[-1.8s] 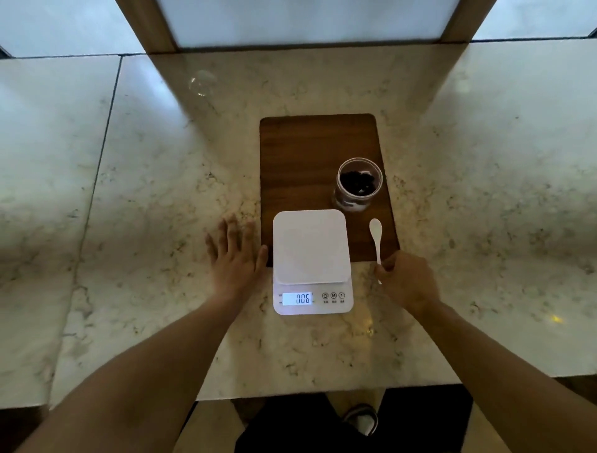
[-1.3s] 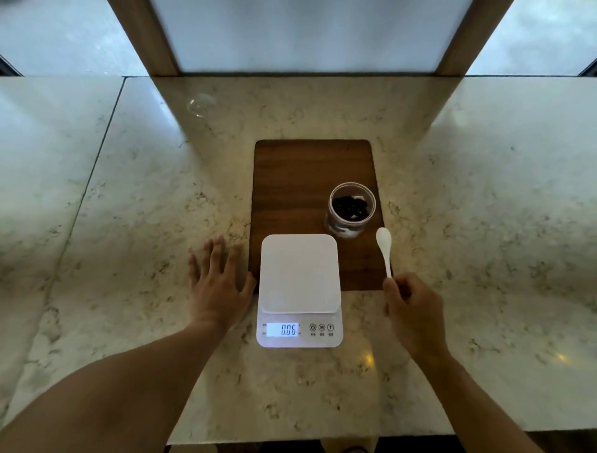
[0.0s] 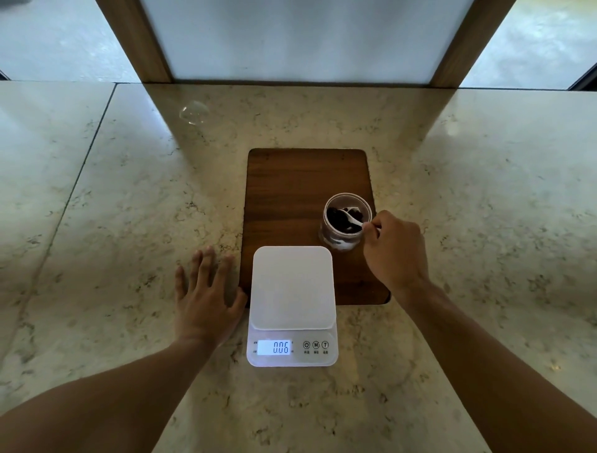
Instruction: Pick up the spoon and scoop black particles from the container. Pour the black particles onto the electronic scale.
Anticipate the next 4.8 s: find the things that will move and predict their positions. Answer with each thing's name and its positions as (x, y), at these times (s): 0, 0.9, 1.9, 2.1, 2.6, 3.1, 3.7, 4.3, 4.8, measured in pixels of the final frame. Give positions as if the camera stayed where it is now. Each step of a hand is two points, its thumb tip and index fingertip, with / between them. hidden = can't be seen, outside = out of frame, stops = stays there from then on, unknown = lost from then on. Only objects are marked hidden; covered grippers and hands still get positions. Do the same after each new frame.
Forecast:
white plastic spoon: (354, 220) (358, 227) (356, 227) (355, 226) (354, 225) (355, 225) (360, 224) (341, 234) (321, 285)
spoonful of dark coffee beans: hidden hidden hidden (335, 216) (334, 214) (335, 212) (340, 212) (320, 222) (301, 273)
right hand: (368, 220)/(372, 227) (369, 222)/(369, 242) (368, 225)/(370, 243) (369, 225)/(369, 242) (371, 225)/(367, 241) (376, 227)/(368, 240) (381, 228)/(373, 242) (370, 236)/(364, 254) (345, 287)/(340, 303)

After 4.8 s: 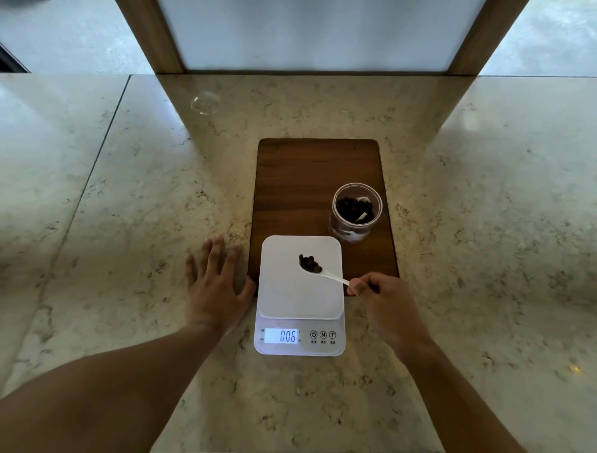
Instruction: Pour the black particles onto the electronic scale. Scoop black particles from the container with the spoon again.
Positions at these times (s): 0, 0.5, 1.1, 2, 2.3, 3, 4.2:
white plastic spoon: (329, 275) (329, 274) (325, 269) (370, 206) (364, 208) (364, 215) (365, 213)
right hand: (353, 277)/(348, 293) (350, 279)/(351, 294) (348, 287)/(350, 297) (383, 212)/(387, 219) (378, 207)/(384, 213) (378, 211)/(380, 233) (386, 214)/(379, 228)

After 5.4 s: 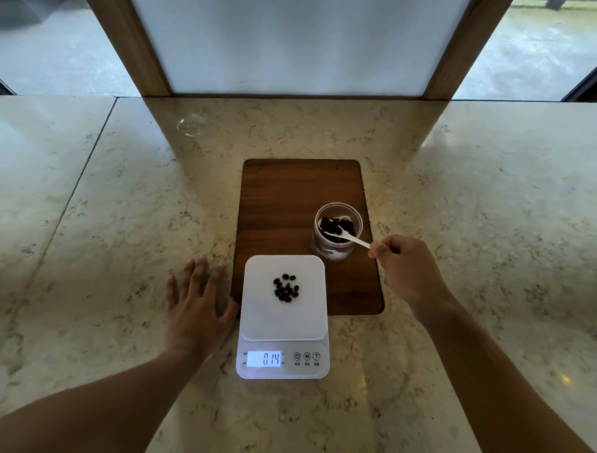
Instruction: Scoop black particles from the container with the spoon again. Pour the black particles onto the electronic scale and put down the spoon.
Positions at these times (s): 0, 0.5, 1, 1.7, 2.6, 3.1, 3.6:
white plastic spoon: (350, 237) (318, 275) (315, 286) (314, 288) (330, 277) (364, 291) (350, 296)
spoonful of dark coffee beans: (329, 226) (296, 265) (296, 277) (291, 281) stops
right hand: (374, 240)/(368, 256) (340, 275)/(337, 290) (338, 287)/(338, 301) (334, 289)/(338, 303) (354, 289)/(351, 298) (374, 317)/(376, 314) (355, 326)/(360, 325)

